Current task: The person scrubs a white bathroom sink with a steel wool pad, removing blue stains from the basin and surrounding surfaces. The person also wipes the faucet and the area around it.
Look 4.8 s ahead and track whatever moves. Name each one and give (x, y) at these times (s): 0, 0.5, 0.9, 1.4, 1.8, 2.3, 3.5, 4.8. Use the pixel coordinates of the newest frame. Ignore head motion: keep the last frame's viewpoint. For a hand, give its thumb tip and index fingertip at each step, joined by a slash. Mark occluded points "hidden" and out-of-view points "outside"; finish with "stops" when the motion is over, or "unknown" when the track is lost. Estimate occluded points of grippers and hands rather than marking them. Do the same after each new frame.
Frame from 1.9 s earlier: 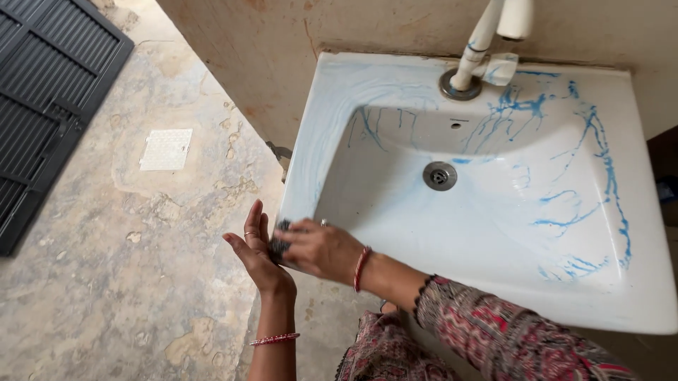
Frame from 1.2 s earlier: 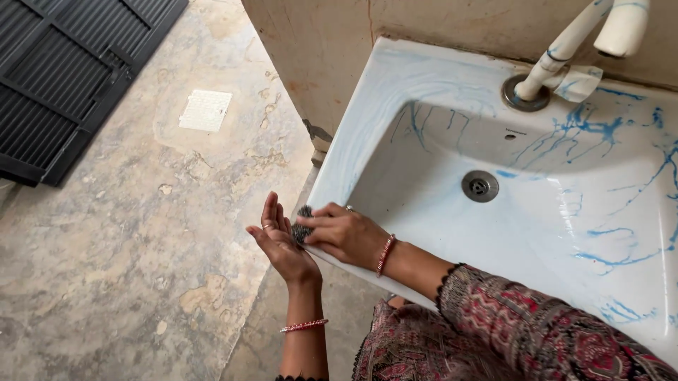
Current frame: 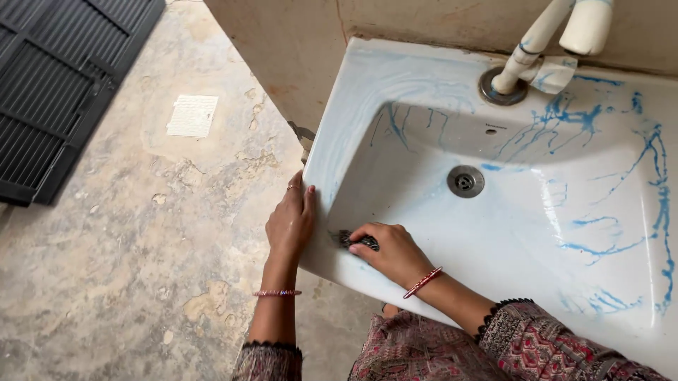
dark steel wool pad: (359, 241) (329, 241) (330, 233) (368, 178) (389, 154) (364, 153) (365, 153) (476, 146)
left hand: (307, 185)/(294, 174) (333, 159)/(307, 124) (332, 157)/(311, 125) (328, 153)/(310, 121) (328, 153)/(309, 122) (328, 155)/(315, 123) (329, 145)/(318, 119) (362, 157)/(327, 111)
right hand: (349, 250)/(350, 240) (323, 251)/(326, 233) (332, 239)/(338, 223) (358, 177)/(370, 166) (383, 141)/(395, 134) (370, 129)/(382, 125) (358, 137)/(361, 120) (481, 166)/(483, 168)

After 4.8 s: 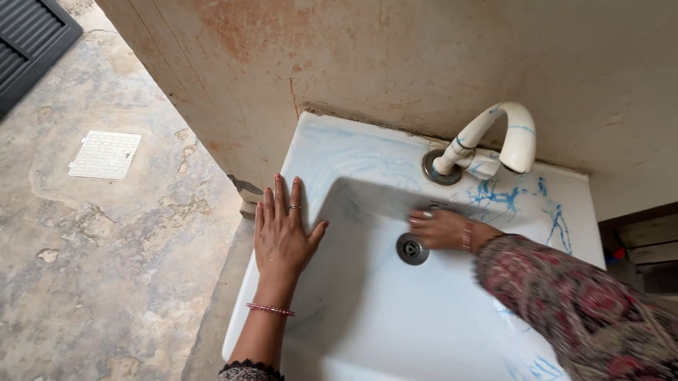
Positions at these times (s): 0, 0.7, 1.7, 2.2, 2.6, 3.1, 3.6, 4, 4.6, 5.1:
dark steel wool pad: (426, 216) (387, 213) (296, 204) (289, 221) (289, 188) (429, 146) (425, 139) (340, 124) (369, 134) (395, 141)
left hand: (328, 226)/(295, 180) (332, 215)/(294, 176) (227, 303)/(234, 262) (236, 290)/(220, 269) (267, 285)/(263, 267) (279, 245)/(266, 231) (329, 209)/(300, 178) (328, 208)/(303, 175) (329, 210)/(309, 176) (329, 211)/(310, 177)
right hand: (430, 234)/(432, 236) (392, 230)/(395, 230) (300, 224)/(286, 209) (293, 248)/(278, 231) (290, 212)/(282, 190) (411, 177)/(409, 152) (416, 150)/(419, 143) (329, 134)/(330, 129) (350, 150)/(354, 139) (377, 151)/(384, 147)

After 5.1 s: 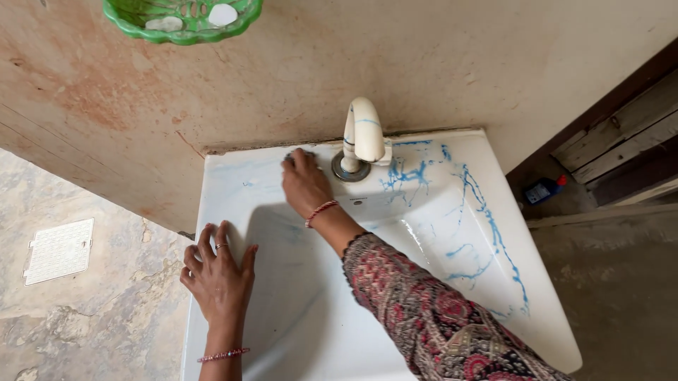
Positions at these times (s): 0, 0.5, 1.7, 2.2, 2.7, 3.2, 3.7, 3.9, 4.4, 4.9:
dark steel wool pad: (297, 160) (417, 173) (438, 141) (435, 153) (431, 142) (405, 145) (381, 164) (368, 182) (392, 166) (372, 187)
right hand: (283, 175)/(289, 169) (411, 191)/(408, 174) (431, 146)/(430, 141) (428, 154)/(432, 144) (404, 150)/(425, 125) (400, 145)/(407, 135) (366, 165)/(388, 143) (355, 186)/(384, 156) (376, 165)/(417, 135) (356, 189)/(399, 158)

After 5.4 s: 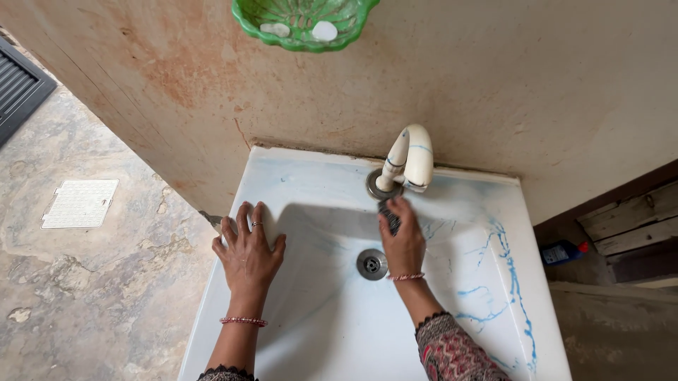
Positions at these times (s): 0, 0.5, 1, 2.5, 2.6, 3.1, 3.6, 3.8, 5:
dark steel wool pad: (390, 216) (370, 200) (365, 193) (394, 204) (393, 205) (417, 196) (485, 203) (513, 264) (369, 277)
left hand: (283, 239)/(258, 205) (284, 240)/(258, 205) (285, 240)/(259, 205) (283, 239)/(258, 205) (283, 239)/(258, 205) (282, 238)/(259, 204) (284, 238)/(268, 197) stops
right hand: (380, 217)/(400, 196) (364, 211)/(365, 200) (358, 200)/(362, 192) (382, 212)/(385, 203) (383, 215)/(386, 204) (409, 210)/(408, 196) (484, 219)/(478, 195) (508, 282)/(504, 252) (410, 180)/(410, 163)

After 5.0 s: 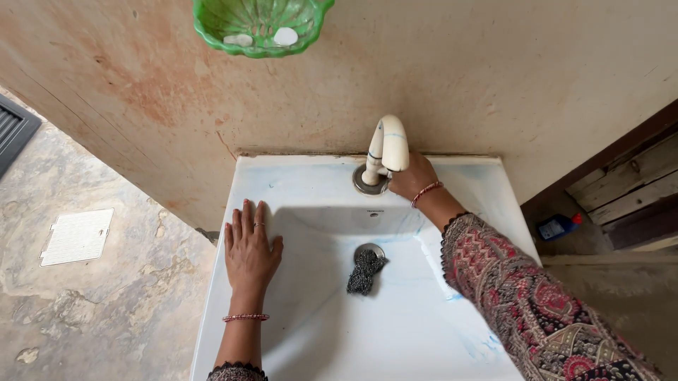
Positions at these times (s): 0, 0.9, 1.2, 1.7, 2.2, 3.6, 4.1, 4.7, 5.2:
dark steel wool pad: (364, 272) (366, 262) (435, 207) (398, 123) (416, 153) (423, 158) (407, 163) (422, 167) (424, 172)
left hand: (278, 240)/(259, 204) (275, 240)/(259, 206) (276, 239)/(259, 205) (393, 153)/(375, 132) (415, 168)/(391, 149) (373, 152)/(397, 157) (322, 139)/(395, 149) (307, 145)/(394, 148) (384, 130)/(401, 122)
right hand: (394, 175)/(393, 159) (359, 280)/(359, 262) (422, 206)/(428, 180) (393, 101)/(379, 114) (400, 137)/(395, 125) (395, 150)/(393, 142) (390, 184)/(387, 176) (400, 164)/(399, 153) (408, 162)/(413, 138)

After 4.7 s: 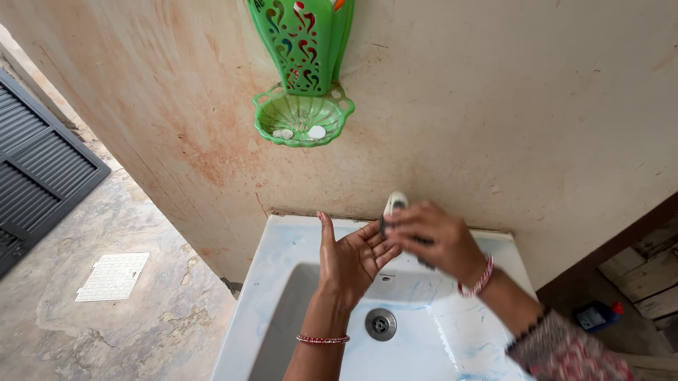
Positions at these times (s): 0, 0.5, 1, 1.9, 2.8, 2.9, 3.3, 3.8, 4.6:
dark steel wool pad: (408, 239) (408, 245) (402, 251) (408, 252) (410, 216) (408, 217) (399, 225) (389, 226) (393, 228)
left hand: (318, 212)/(392, 219) (384, 204)/(400, 198) (382, 191)/(390, 198) (381, 194)/(392, 198) (402, 213)/(377, 201) (401, 218)/(374, 202) (397, 226)/(374, 206) (389, 225)/(366, 205) (390, 222)/(368, 205)
right hand: (394, 234)/(394, 224) (401, 233)/(407, 212) (395, 224)/(394, 209) (389, 240)/(384, 228) (394, 194)/(386, 187) (393, 194)/(387, 186) (394, 202)/(386, 201) (385, 219)/(386, 208) (385, 206)/(385, 190)

